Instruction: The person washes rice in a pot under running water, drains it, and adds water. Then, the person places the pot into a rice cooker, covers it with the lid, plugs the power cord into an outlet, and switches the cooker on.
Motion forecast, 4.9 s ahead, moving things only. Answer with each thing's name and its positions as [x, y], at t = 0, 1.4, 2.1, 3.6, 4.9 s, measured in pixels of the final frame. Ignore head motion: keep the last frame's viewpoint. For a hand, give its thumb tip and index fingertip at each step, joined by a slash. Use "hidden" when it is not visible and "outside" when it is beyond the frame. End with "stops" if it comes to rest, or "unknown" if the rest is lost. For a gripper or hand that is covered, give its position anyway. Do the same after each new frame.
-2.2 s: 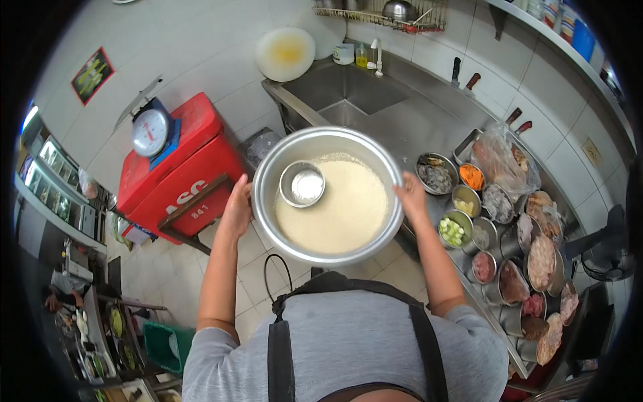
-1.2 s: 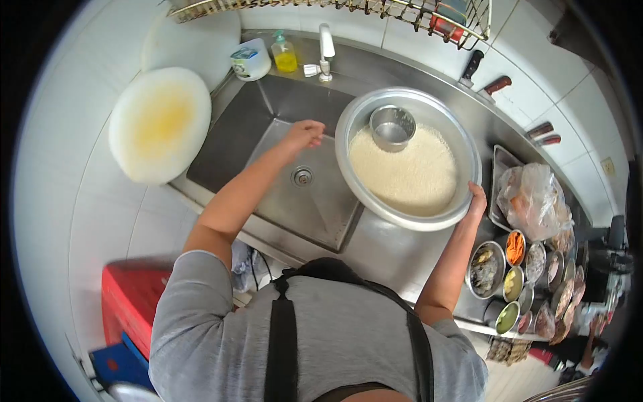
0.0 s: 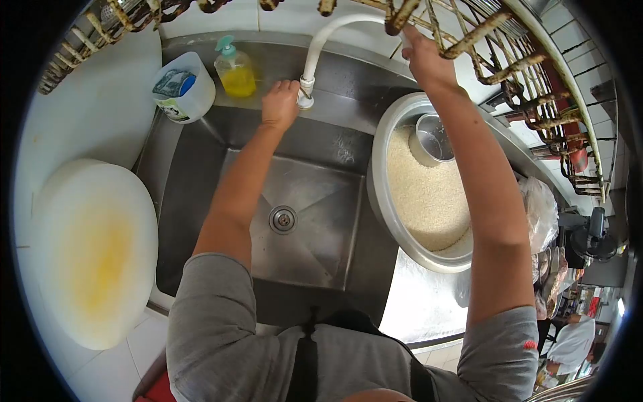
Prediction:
large metal pot of rice: [432, 183] [418, 180] [416, 173] stops
small steel cup: [432, 140] [432, 140] [435, 144] [401, 152] [428, 138]
left hand: [292, 99]/[295, 90] [358, 170]/[352, 153] [403, 96]/[401, 97] [397, 85]/[395, 83] [412, 148]/[412, 149]
right hand: [409, 55]/[405, 35] [474, 204]/[499, 190] [422, 158]/[425, 142] [376, 167]/[375, 160] [427, 135]/[432, 136]

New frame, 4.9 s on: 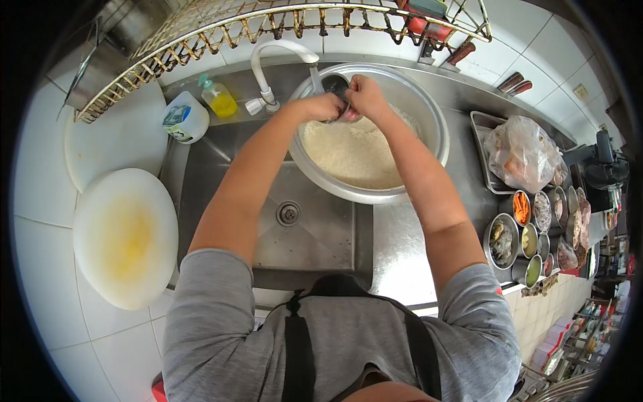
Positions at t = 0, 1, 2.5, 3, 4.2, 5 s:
small steel cup: [337, 92] [332, 99] [349, 103] [334, 95] [343, 117] [349, 93]
left hand: [342, 109]/[345, 111] [332, 87]/[336, 88] [324, 96]/[329, 96] [335, 101]/[339, 97] [324, 74]/[327, 74] [326, 78]/[329, 82]
right hand: [347, 93]/[351, 92] [341, 95]/[349, 96] [367, 99]/[373, 100] [341, 95]/[350, 94] [360, 101]/[357, 95] [359, 102]/[367, 99]

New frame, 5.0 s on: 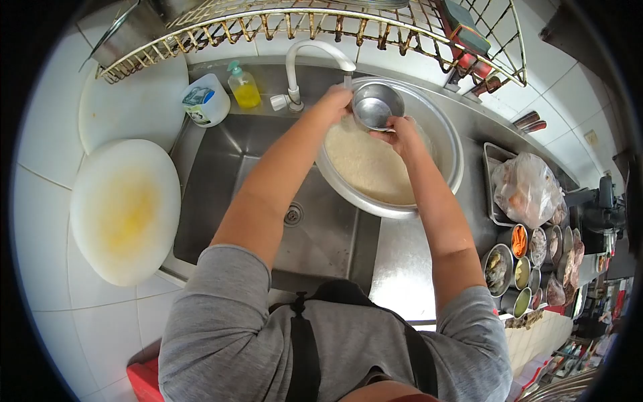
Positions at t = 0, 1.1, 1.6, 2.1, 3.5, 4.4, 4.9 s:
large metal pot of rice: [388, 148] [389, 149] [389, 149] [389, 147] [392, 139] [399, 142] [401, 141]
small steel cup: [377, 107] [455, 237] [446, 258] stops
left hand: [357, 88]/[359, 92] [332, 165]/[311, 150] [334, 114]/[329, 104] [333, 113]/[328, 100] [379, 183]/[388, 176] [373, 152]/[365, 130] [399, 181]/[400, 173]
right hand: [386, 118]/[393, 116] [470, 244]/[472, 244] [463, 190]/[481, 176] [442, 181]/[448, 171] [446, 158]/[449, 154] [450, 158]/[453, 156] [440, 156]/[441, 132]

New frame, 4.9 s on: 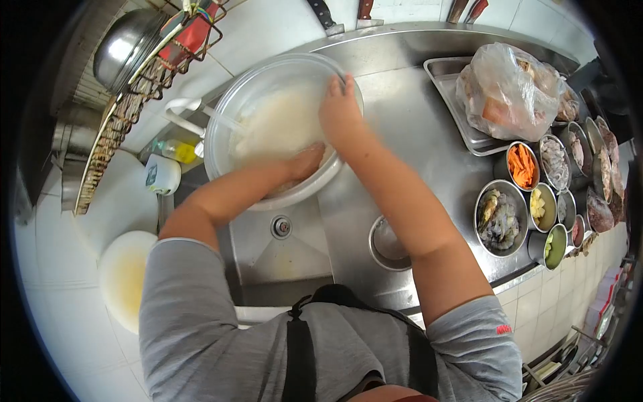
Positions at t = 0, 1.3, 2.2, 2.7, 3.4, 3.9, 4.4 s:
left hand: [322, 165]/[327, 152] [311, 144]/[307, 139] [311, 181]/[311, 176] [270, 147]/[267, 147] [323, 152]/[320, 143] [295, 147]/[280, 131] [322, 162]/[324, 162]
right hand: [336, 118]/[325, 91] [313, 122]/[314, 115] [305, 137]/[302, 130] [317, 140]/[316, 137] [311, 125]/[308, 120] [300, 132]/[305, 128] [304, 121]/[301, 117]

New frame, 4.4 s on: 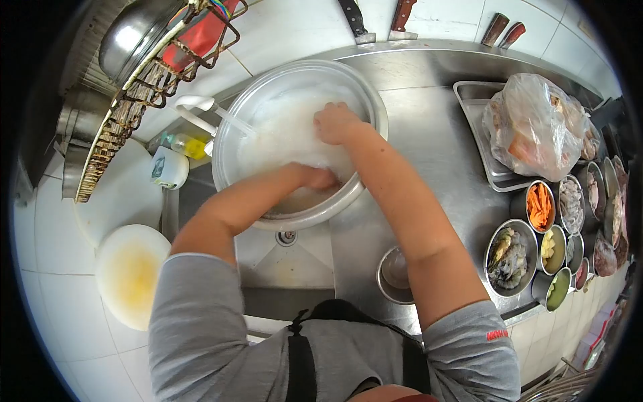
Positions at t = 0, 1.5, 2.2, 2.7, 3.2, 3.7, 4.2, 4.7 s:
left hand: [338, 180]/[339, 179] [299, 141]/[297, 138] [336, 177]/[337, 172] [303, 147]/[295, 134] [273, 179]/[283, 178] [244, 177]/[242, 173] [320, 204]/[321, 198] [294, 140]/[296, 133]
right hand: [323, 134]/[320, 128] [326, 156]/[331, 150] [329, 131]/[329, 127] [323, 158]/[332, 146] [314, 144]/[318, 136] [316, 165]/[307, 144] [325, 145]/[322, 141] [333, 146]/[332, 136]

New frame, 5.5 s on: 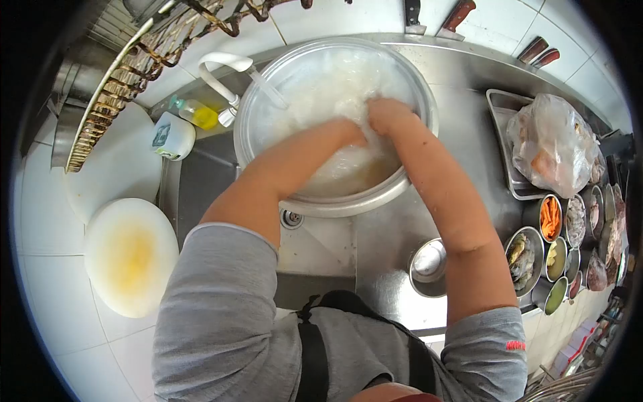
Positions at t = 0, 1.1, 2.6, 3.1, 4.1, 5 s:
large metal pot of rice: [336, 126] [336, 126] [336, 126] [336, 126] [349, 145] [436, 182]
white swivel faucet: [205, 62] [205, 62] [194, 72] [185, 79] [190, 80] [190, 80]
left hand: [369, 140]/[369, 133] [366, 155]/[364, 148] [244, 67]/[239, 58] [166, 109]/[166, 111] [245, 156]/[237, 138] [317, 152]/[324, 139]
right hand: [371, 120]/[367, 110] [366, 122]/[353, 111] [379, 133]/[374, 126] [381, 131]/[378, 117] [443, 136]/[437, 111] [536, 195]/[531, 153]

